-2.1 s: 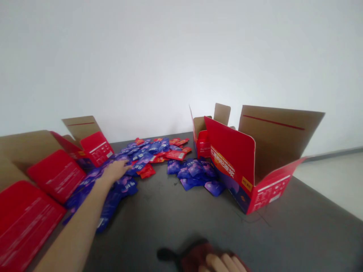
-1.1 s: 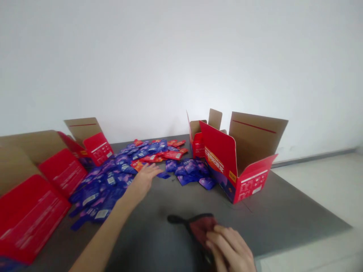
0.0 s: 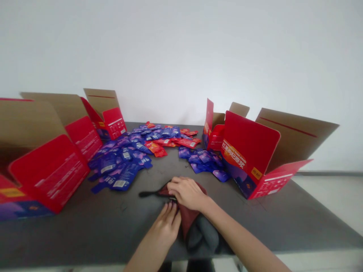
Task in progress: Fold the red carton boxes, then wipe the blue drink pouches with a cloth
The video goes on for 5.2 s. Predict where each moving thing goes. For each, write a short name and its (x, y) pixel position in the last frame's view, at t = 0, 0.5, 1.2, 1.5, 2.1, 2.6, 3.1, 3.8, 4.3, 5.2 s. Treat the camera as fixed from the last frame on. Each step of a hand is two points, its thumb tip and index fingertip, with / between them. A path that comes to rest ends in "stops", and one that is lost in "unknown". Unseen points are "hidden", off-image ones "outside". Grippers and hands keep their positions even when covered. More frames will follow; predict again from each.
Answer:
maroon and gray cloth: (192, 215) (193, 239) (197, 225) (189, 199) (191, 215) (196, 218) (187, 187) (220, 204) (258, 218) (183, 235)
blue drink pouch: hidden hidden hidden (176, 199) hidden hidden (178, 201) (176, 202) (173, 196) (165, 195)
right hand: (170, 191)/(171, 193) (167, 206)/(169, 209) (174, 191)/(175, 194) (171, 180)/(171, 181) (167, 194)/(167, 195) (173, 190)/(173, 194) (178, 161)/(177, 162) (231, 162)/(228, 165) (285, 179)/(280, 177) (157, 204)/(157, 204)

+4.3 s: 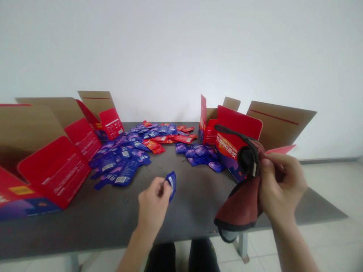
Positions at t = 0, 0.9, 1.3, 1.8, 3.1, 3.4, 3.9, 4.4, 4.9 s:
maroon and gray cloth: (243, 195) (182, 219) (176, 210) (175, 186) (183, 206) (176, 179) (182, 208) (179, 177) (186, 211)
blue drink pouch: (171, 185) (165, 187) (163, 202) (171, 202) (169, 198) (174, 198) (172, 202) (177, 199) (173, 199)
left hand: (167, 183)/(169, 188) (155, 218)/(165, 210) (157, 218)/(164, 218) (160, 216)/(168, 211) (163, 216)/(171, 207) (163, 215)/(171, 208) (164, 215)/(173, 208) (166, 216)/(174, 209) (168, 215)/(175, 209)
right hand: (264, 160)/(261, 159) (157, 194)/(157, 194) (153, 183)/(154, 184) (162, 166)/(161, 167) (167, 192)/(168, 193) (168, 162)/(167, 163) (167, 194)/(167, 183) (171, 161)/(172, 162) (167, 194)/(168, 195)

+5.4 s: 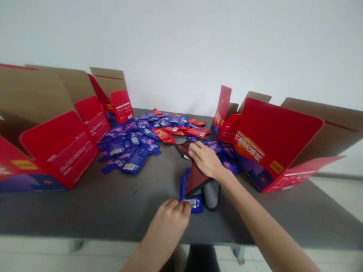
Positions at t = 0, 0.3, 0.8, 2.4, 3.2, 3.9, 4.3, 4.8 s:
maroon and gray cloth: (199, 178) (201, 211) (217, 180) (293, 235) hidden hidden (254, 222) (263, 225)
blue drink pouch: (191, 194) (185, 195) (191, 186) (202, 163) (201, 160) stops
blue drink pouch: hidden hidden hidden hidden (159, 145) (168, 150) (178, 171) (161, 170)
blue drink pouch: hidden hidden hidden hidden hidden (127, 169) (140, 169) (135, 171)
left hand: (182, 213)/(188, 207) (181, 211)/(188, 207) (199, 211)/(202, 202) (204, 171)/(204, 165) (161, 145)/(159, 141) (165, 161)/(170, 162) (146, 185)/(162, 175) (188, 169)/(191, 164)
right hand: (188, 154)/(188, 155) (184, 186)/(183, 187) (215, 151)/(211, 153) (325, 222)/(314, 217) unknown

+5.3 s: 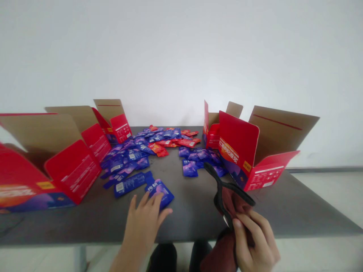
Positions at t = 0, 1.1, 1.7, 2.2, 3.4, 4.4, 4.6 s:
maroon and gray cloth: (228, 221) (175, 194) (174, 206) (176, 225) (171, 191) (202, 185) (196, 195)
blue drink pouch: (160, 193) (169, 203) (163, 203) (168, 187) (168, 206) (157, 192) (158, 192)
left hand: (167, 208)/(165, 196) (161, 221)/(173, 216) (153, 221)/(163, 218) (154, 222)/(163, 219) (154, 220)/(164, 217) (149, 205)/(145, 198) (148, 206)/(151, 198)
right hand: (238, 218)/(235, 215) (163, 176)/(164, 177) (159, 186)/(161, 186) (157, 204)/(160, 205) (158, 170)/(159, 172) (204, 151)/(201, 156) (192, 161)/(190, 166)

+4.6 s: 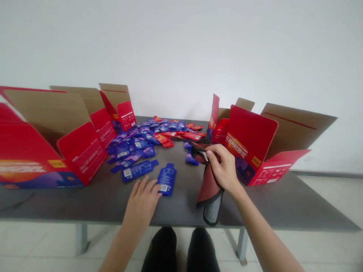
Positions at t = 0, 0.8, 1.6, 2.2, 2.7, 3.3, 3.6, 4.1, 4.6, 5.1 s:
maroon and gray cloth: (209, 184) (178, 185) (183, 190) (183, 184) (183, 180) (183, 180) (185, 205) (211, 172) (232, 194) (261, 222)
blue drink pouch: (166, 180) (169, 184) (172, 186) (175, 187) (176, 187) (177, 189) (181, 172) (177, 173) (187, 180) (192, 174)
left hand: (157, 192)/(160, 185) (161, 199)/(166, 201) (163, 199)/(168, 203) (165, 199)/(170, 201) (167, 199)/(173, 196) (167, 199)/(175, 197) (165, 199)/(172, 202) (172, 182)/(171, 186) (184, 187)/(182, 184) (193, 183)/(199, 179)
right hand: (207, 151)/(204, 156) (164, 164)/(163, 165) (165, 170)/(164, 171) (168, 165)/(168, 166) (172, 162)/(171, 163) (172, 162)/(170, 163) (168, 182)/(163, 183) (218, 149)/(215, 152) unknown

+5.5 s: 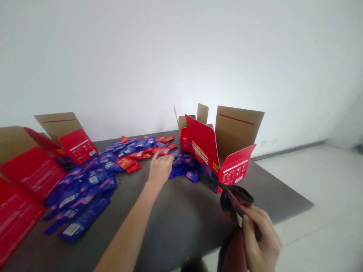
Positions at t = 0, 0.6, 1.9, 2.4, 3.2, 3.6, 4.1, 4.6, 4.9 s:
maroon and gray cloth: (235, 230) (234, 229) (177, 230) (175, 243) (143, 241) (155, 227) (155, 260) (159, 221) (157, 252)
blue drink pouch: (174, 168) (162, 175) stops
blue drink pouch: hidden hidden hidden (147, 225) (140, 239) (155, 248) (152, 205) (146, 233) (145, 210)
left hand: (173, 161)/(174, 160) (161, 168)/(162, 162) (107, 182)/(115, 179) (129, 265)/(151, 240) (133, 268)/(154, 253) (141, 264)/(156, 254) (133, 263)/(148, 251) (136, 266)/(152, 254) (138, 267)/(148, 262)
right hand: (245, 216)/(240, 212) (241, 226)/(235, 221) (182, 242)/(175, 235) (183, 222)/(174, 217) (124, 213)/(125, 216) (135, 208)/(135, 211) (138, 240)/(133, 227) (143, 196)/(145, 196) (129, 237)/(133, 239)

